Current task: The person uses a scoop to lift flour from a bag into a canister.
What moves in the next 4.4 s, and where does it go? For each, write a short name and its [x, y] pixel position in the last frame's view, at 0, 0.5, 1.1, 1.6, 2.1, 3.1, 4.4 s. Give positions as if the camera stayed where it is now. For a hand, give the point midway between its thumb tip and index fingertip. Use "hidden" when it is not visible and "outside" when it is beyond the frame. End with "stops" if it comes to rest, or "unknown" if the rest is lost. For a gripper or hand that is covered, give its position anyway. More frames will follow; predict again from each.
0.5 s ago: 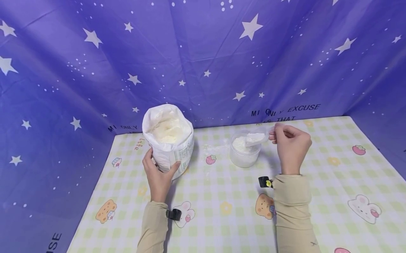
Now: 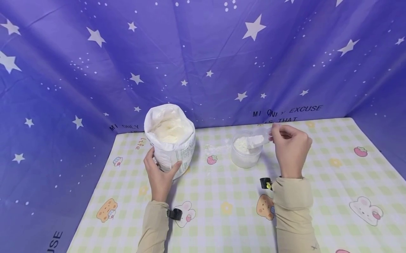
clear plastic scoop: [257, 141] [257, 142] [265, 135] [266, 133] [252, 138] [237, 144] [221, 164]
right hand: [280, 126] [281, 125] [288, 124] [291, 123] [277, 128] [255, 140] [239, 169]

